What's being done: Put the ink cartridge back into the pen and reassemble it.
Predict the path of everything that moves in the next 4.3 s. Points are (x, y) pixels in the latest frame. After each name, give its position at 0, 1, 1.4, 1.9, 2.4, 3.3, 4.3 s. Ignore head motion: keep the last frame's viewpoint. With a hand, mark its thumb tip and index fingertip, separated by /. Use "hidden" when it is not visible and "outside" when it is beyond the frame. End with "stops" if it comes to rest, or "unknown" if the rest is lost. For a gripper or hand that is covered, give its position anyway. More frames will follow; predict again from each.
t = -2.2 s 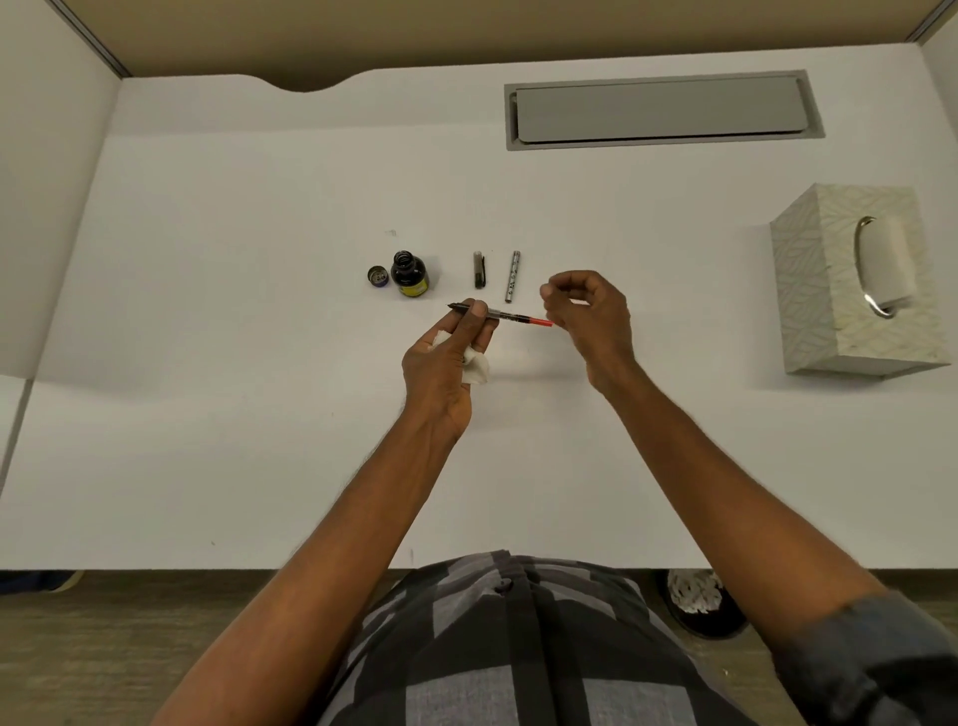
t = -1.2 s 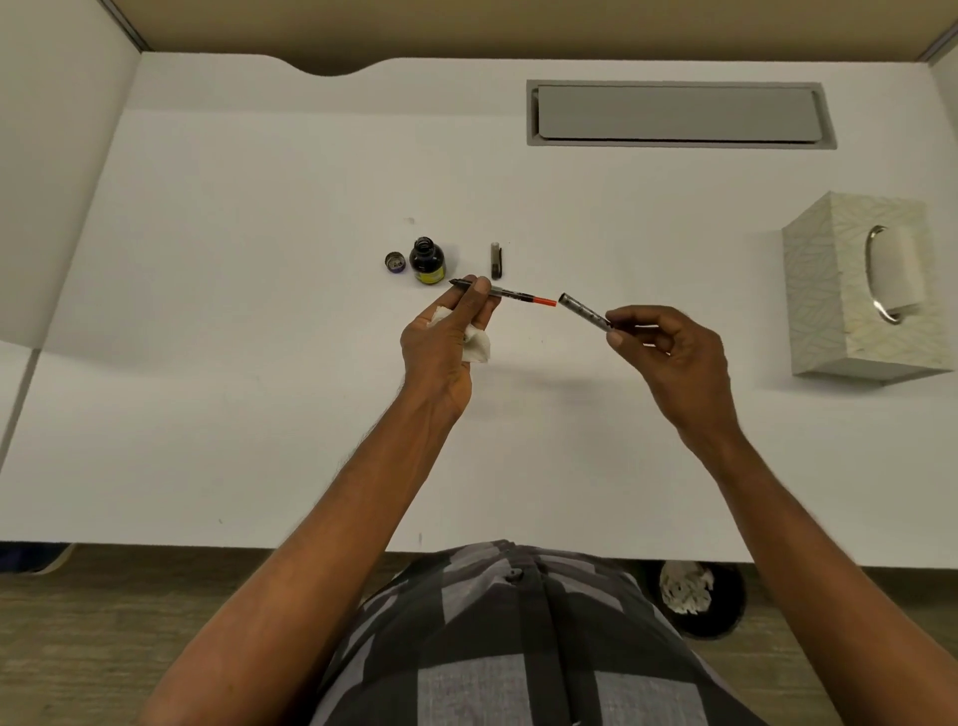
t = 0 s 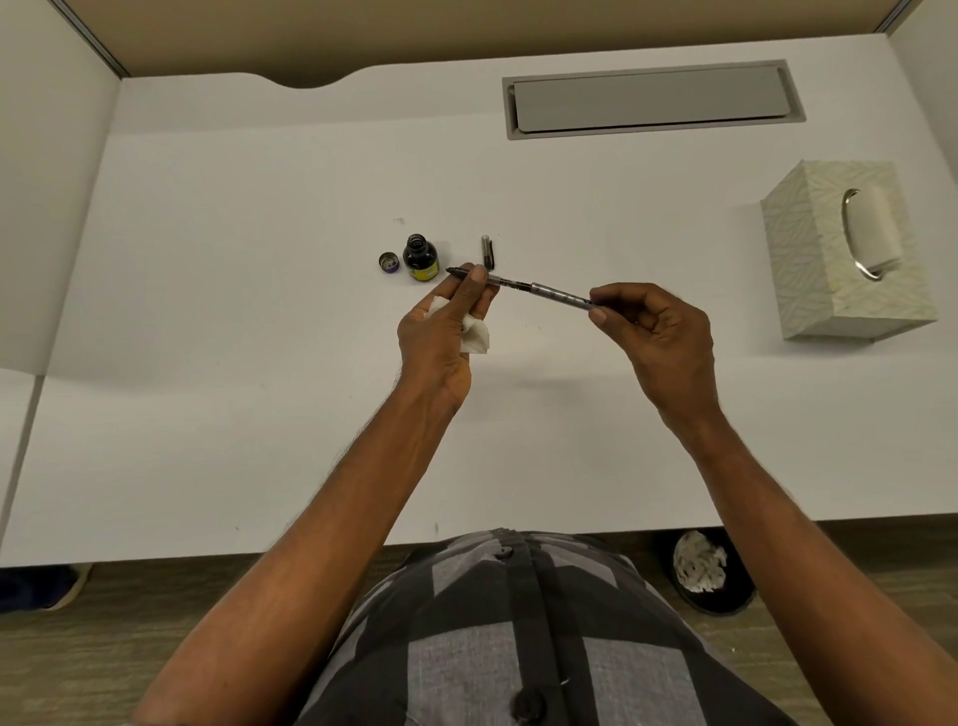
pen nib section with ink cartridge: (493, 278) (506, 284) (508, 294) (516, 294) stops
crumpled white tissue: (470, 331) (483, 336) (485, 347) (494, 349) stops
left hand: (480, 283)/(474, 273) (500, 288)/(495, 277) (499, 294)/(494, 286) (506, 298)/(502, 289) stops
right hand: (599, 314)/(600, 299) (593, 299)/(582, 319) (596, 316)/(598, 314) (605, 321)/(603, 309) (616, 301)/(594, 334) (598, 312)/(601, 306) (590, 310)/(603, 299)

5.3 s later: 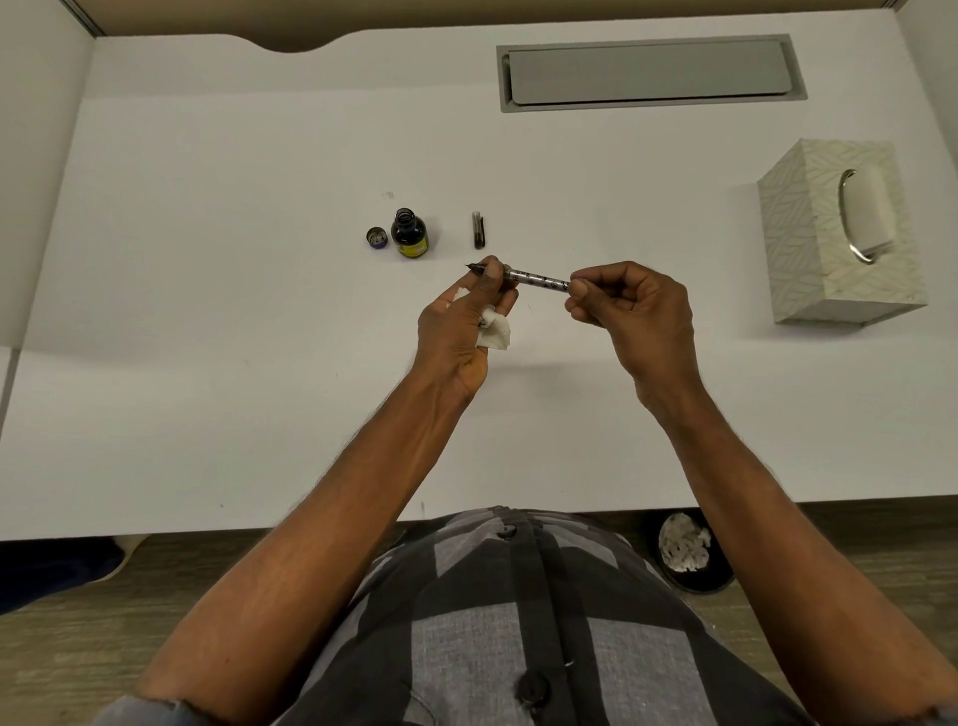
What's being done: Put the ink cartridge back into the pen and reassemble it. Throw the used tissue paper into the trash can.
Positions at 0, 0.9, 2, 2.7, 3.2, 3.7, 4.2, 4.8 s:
pen nib section with ink cartridge: (506, 272) (507, 274) (520, 237) (523, 240) (523, 240) (523, 240) (523, 240) hidden
silver patterned pen barrel: (552, 283) (530, 302) (524, 269) (525, 266) (525, 266) (525, 266) (525, 266) hidden
crumpled white tissue: (489, 326) (496, 326) (494, 251) (512, 280) (528, 305) (654, 425) (797, 624) (890, 708)
left hand: (495, 274)/(498, 271) (512, 281)/(509, 278) (519, 253)/(512, 245) (520, 215)/(515, 247) (497, 235)/(556, 294) (642, 407)/(642, 410) (802, 628)/(795, 598) (900, 711)/(889, 692)
right hand: (576, 289)/(576, 283) (537, 318)/(540, 305) (521, 270)/(526, 259) (521, 263)/(535, 239) (530, 323)/(531, 278) (633, 420)/(637, 410) (822, 649)/(820, 612) (882, 706)/(889, 696)

